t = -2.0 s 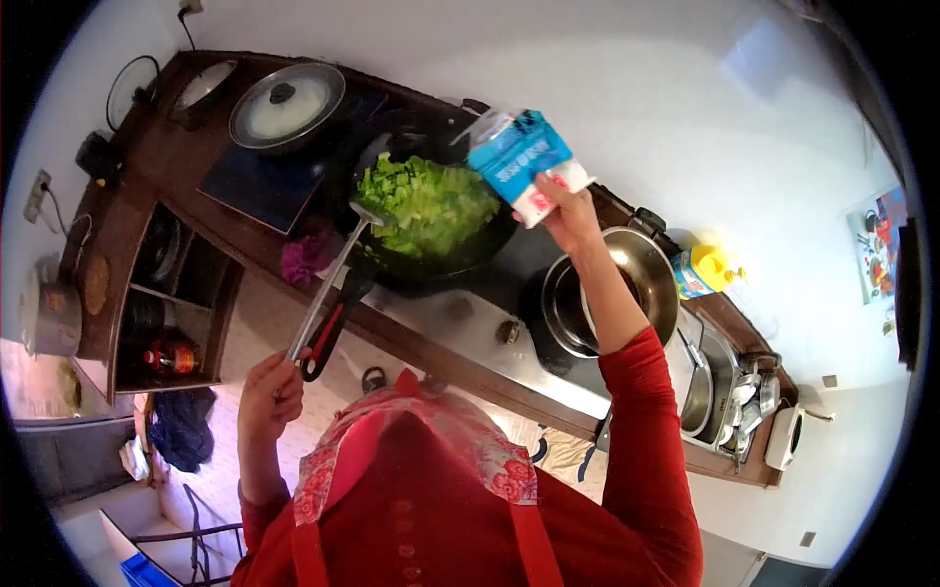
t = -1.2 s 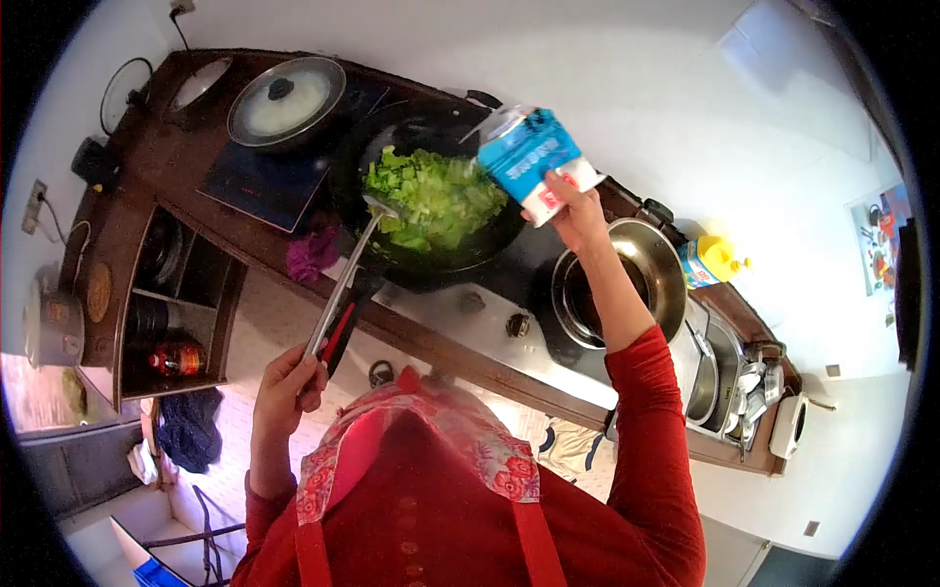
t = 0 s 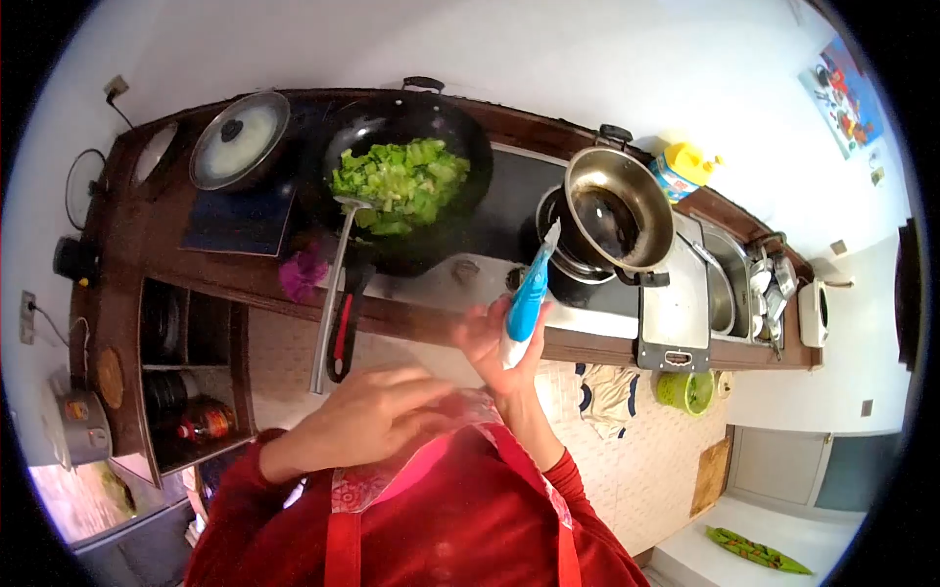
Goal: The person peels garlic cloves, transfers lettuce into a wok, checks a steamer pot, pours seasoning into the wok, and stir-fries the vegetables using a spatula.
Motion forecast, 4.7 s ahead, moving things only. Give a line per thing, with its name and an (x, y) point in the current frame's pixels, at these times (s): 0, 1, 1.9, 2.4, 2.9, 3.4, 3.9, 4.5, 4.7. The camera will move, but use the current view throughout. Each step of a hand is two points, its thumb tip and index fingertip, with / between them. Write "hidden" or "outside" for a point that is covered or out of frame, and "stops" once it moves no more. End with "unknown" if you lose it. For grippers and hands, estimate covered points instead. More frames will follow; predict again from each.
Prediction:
blue and white salt bag: (529, 298) (522, 126) (604, 368) (605, 396) hidden hidden hidden hidden hidden
long metal spatula: (335, 282) (335, 282) (335, 282) (335, 282) (335, 282) (335, 282) (335, 286) (472, 248) (424, 226)
left hand: (444, 420)/(452, 378) (448, 427)/(444, 408) (594, 397)/(594, 382) (529, 419)/(540, 395) (454, 449)/(441, 431) (415, 429)/(402, 422) (301, 326)/(337, 328) (331, 324)/(359, 313) (342, 318)/(373, 315)
right hand: (551, 302)/(512, 298) (528, 141)/(527, 135) (611, 400)/(619, 368) (598, 414)/(606, 403) (606, 354)/(609, 348) (550, 384)/(546, 375) (322, 326)/(323, 303) (495, 274)/(465, 244) (443, 262)/(428, 232)

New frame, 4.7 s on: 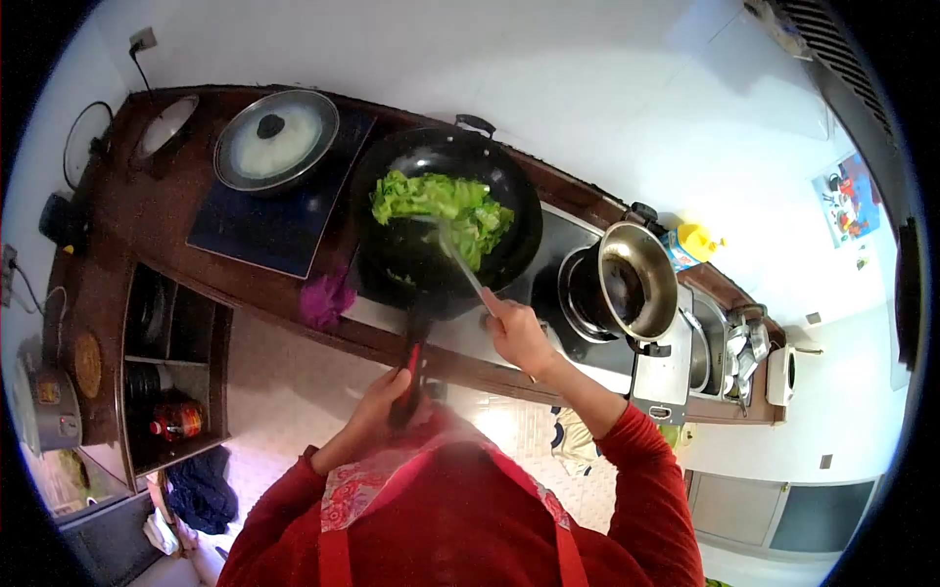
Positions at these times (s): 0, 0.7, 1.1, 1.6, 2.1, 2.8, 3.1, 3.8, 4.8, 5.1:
long metal spatula: (473, 279) (502, 301) (466, 236) (508, 281) (578, 266) (556, 226) (539, 246) (568, 282) (512, 224) (531, 233)
right hand: (498, 322)/(488, 292) (544, 322)/(517, 296) (496, 259)/(479, 233) (536, 305)/(520, 279) (632, 285)/(606, 267) (598, 251)/(572, 230) (579, 273)/(557, 251) (608, 300)/(582, 280) (544, 255)/(531, 231) (562, 256)/(542, 234)

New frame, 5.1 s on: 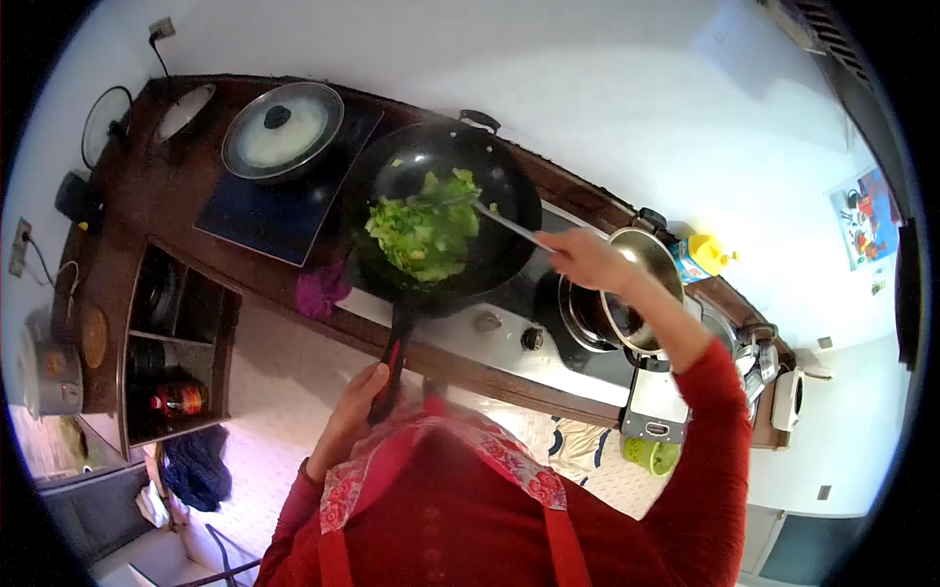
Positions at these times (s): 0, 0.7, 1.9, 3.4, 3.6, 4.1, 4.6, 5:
long metal spatula: (526, 233) (506, 243) (517, 253) (562, 282) (498, 246) (482, 200) (561, 271) (513, 236)
right hand: (551, 259)/(533, 235) (525, 273)/(517, 250) (540, 270)/(524, 250) (599, 304)/(577, 281) (526, 282)/(513, 256) (504, 237)/(491, 212) (607, 289)/(577, 271) (543, 268)/(527, 240)

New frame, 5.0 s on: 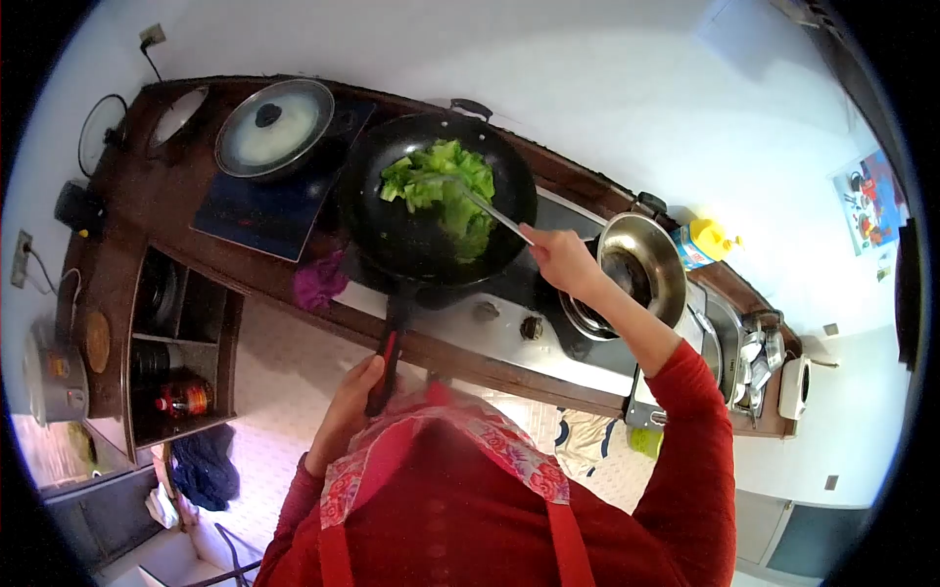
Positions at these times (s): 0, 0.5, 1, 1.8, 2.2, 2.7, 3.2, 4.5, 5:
long metal spatula: (507, 223) (546, 269) (488, 228) (501, 209) (560, 200) (473, 217) (552, 188) (510, 203) (491, 181)
right hand: (539, 254)/(522, 227) (592, 281)/(566, 267) (525, 242)/(502, 224) (531, 232)/(514, 208) (603, 223)/(583, 203) (505, 242)/(487, 217) (595, 211)/(581, 195) (551, 204)/(526, 204) (526, 191)/(510, 190)

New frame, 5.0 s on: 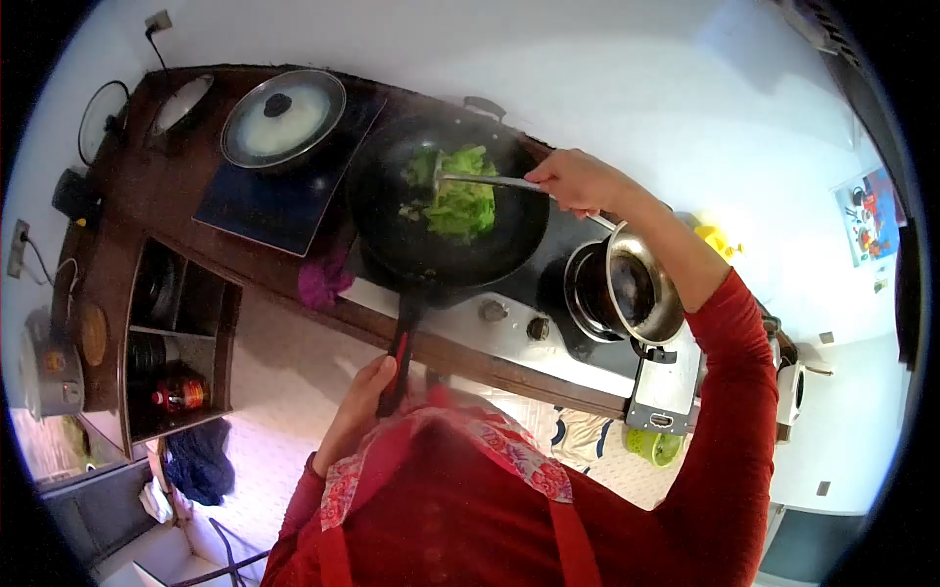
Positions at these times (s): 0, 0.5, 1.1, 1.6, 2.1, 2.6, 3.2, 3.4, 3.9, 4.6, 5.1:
long metal spatula: (511, 182) (564, 218) (484, 204) (499, 209) (527, 229) (513, 199) (498, 202) (483, 220) (539, 235) (538, 234) (532, 252)
right hand: (546, 193)/(529, 191) (617, 216)/(595, 211) (505, 181)/(504, 183) (549, 189)/(531, 190) (570, 202)/(552, 204) (560, 230)/(533, 203) (512, 211)/(498, 204) (500, 240)/(490, 218) (564, 263)/(554, 236) (570, 259)/(560, 234) (564, 287)/(555, 258)

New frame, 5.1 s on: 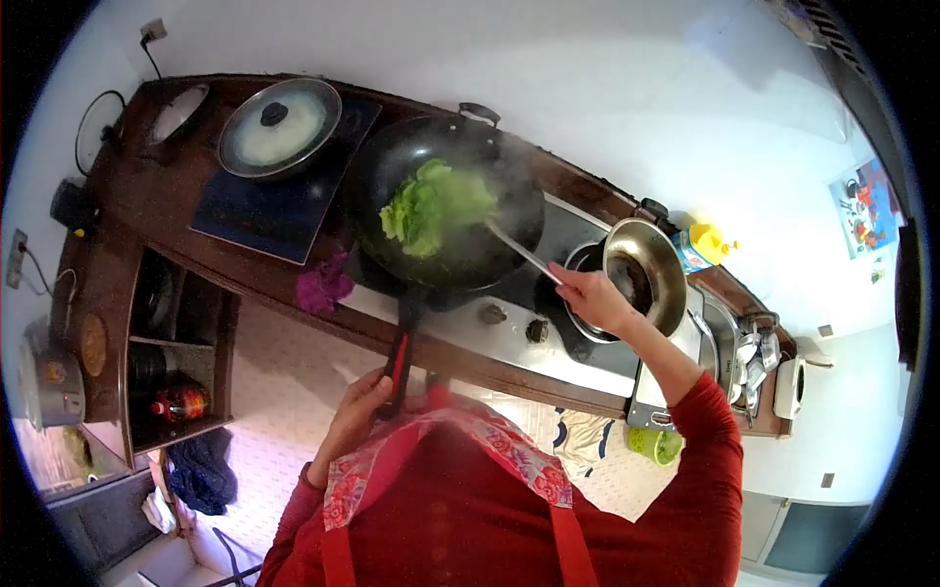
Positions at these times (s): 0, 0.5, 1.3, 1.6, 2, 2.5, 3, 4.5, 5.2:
long metal spatula: (529, 255) (534, 242) (502, 242) (495, 218) (481, 215) (524, 205) (521, 240) (511, 292) (487, 292)
right hand: (561, 289)/(551, 261) (567, 275)/(558, 250) (538, 272)/(528, 245) (510, 240)/(504, 217) (512, 233)/(496, 213) (545, 241)/(535, 210) (521, 243)/(511, 236) (565, 328)/(545, 296) (536, 335)/(520, 309)

